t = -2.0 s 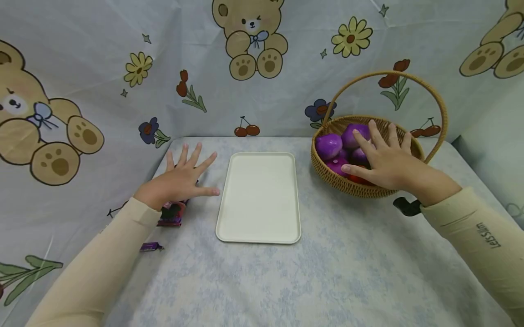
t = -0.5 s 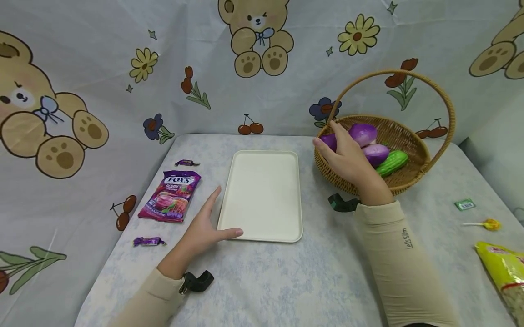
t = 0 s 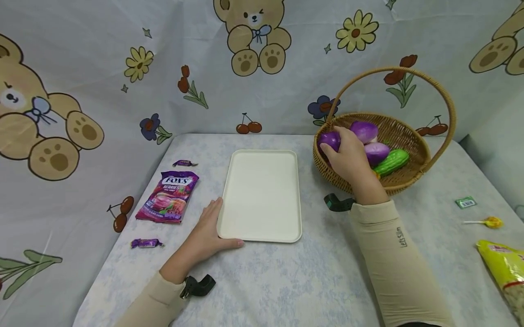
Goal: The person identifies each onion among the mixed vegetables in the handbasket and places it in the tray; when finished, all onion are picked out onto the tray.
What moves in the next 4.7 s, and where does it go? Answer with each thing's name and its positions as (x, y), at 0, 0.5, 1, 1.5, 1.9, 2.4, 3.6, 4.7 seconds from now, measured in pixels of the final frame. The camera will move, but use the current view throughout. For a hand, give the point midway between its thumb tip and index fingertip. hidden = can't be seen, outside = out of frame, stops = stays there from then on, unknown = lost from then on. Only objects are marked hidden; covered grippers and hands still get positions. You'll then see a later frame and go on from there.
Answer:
large dark purple onion: (329, 143) (330, 145) (334, 141) (323, 134) (301, 162) (282, 206) (279, 218) (283, 218)
right hand: (332, 135) (333, 139) (340, 133) (329, 129) (307, 160) (287, 203) (285, 219) (290, 211)

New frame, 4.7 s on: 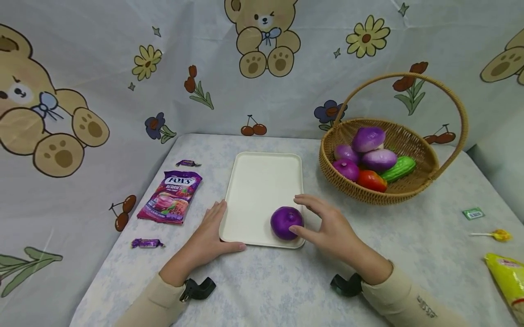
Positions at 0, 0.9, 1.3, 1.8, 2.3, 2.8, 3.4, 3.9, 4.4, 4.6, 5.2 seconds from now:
violet onion: (368, 139) (368, 139) (368, 139) (368, 139) (368, 139) (366, 137) (367, 136) (362, 127) (329, 143) (314, 157) (289, 182)
right hand: (296, 216) (346, 143) (363, 114) (365, 115) (362, 122) (359, 131) (358, 133) (350, 122) (318, 139) (304, 152) (282, 178)

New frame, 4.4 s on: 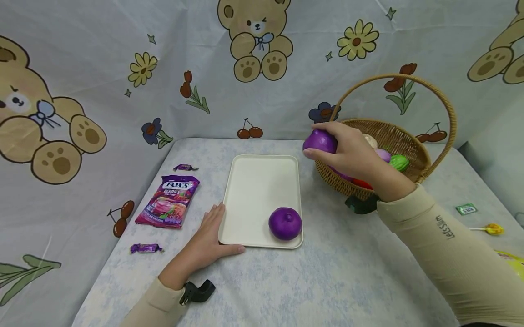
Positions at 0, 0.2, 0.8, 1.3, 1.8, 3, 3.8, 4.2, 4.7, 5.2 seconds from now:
violet onion: (320, 144) (306, 158) (284, 183) (281, 191) (284, 194) (288, 197) stops
right hand: (312, 140) (299, 154) (278, 179) (275, 188) (277, 193) (280, 179) (351, 119) (375, 110) (373, 115) (370, 128)

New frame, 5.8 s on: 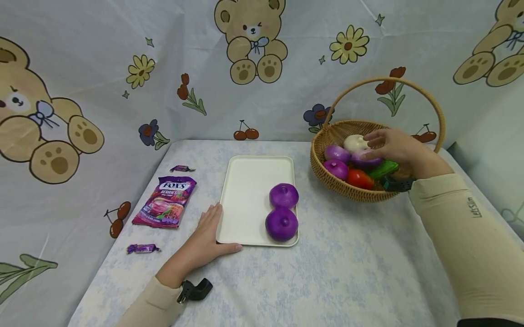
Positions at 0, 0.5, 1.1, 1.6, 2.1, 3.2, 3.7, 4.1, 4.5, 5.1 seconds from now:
pale lilac onion: (367, 158) (367, 158) (367, 151) (361, 145) (341, 145) (278, 166) (281, 174) stops
right hand: (366, 148) (365, 153) (365, 146) (361, 139) (339, 138) (276, 163) (279, 171) (280, 170) (279, 167) (283, 158)

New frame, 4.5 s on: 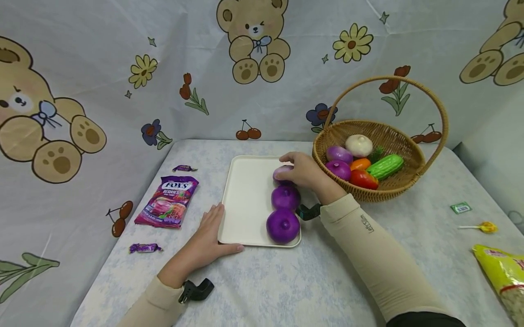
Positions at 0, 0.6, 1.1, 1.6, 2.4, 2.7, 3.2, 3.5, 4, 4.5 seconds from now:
magenta onion: (338, 170) (338, 170) (338, 170) (338, 170) (338, 170) (338, 170) (335, 169) (335, 167) (338, 158) (327, 153)
right hand: (281, 167) (285, 158) (335, 143) (344, 146) (339, 157) (337, 161) (333, 171) (332, 168) (339, 156) (328, 150)

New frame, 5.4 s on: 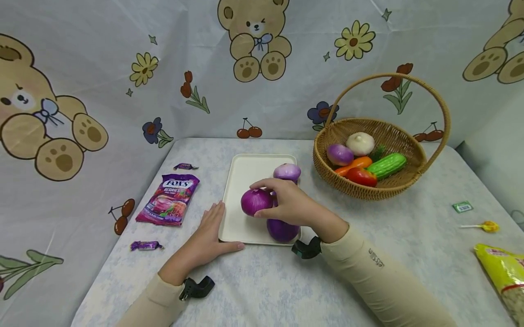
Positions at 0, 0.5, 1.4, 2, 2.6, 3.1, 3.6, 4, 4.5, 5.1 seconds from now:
magenta onion: (256, 202) (250, 217) stops
right hand: (256, 203) (249, 219) (251, 217) (261, 195) (309, 135) (339, 116) (340, 120) (339, 123) (337, 130) (336, 146)

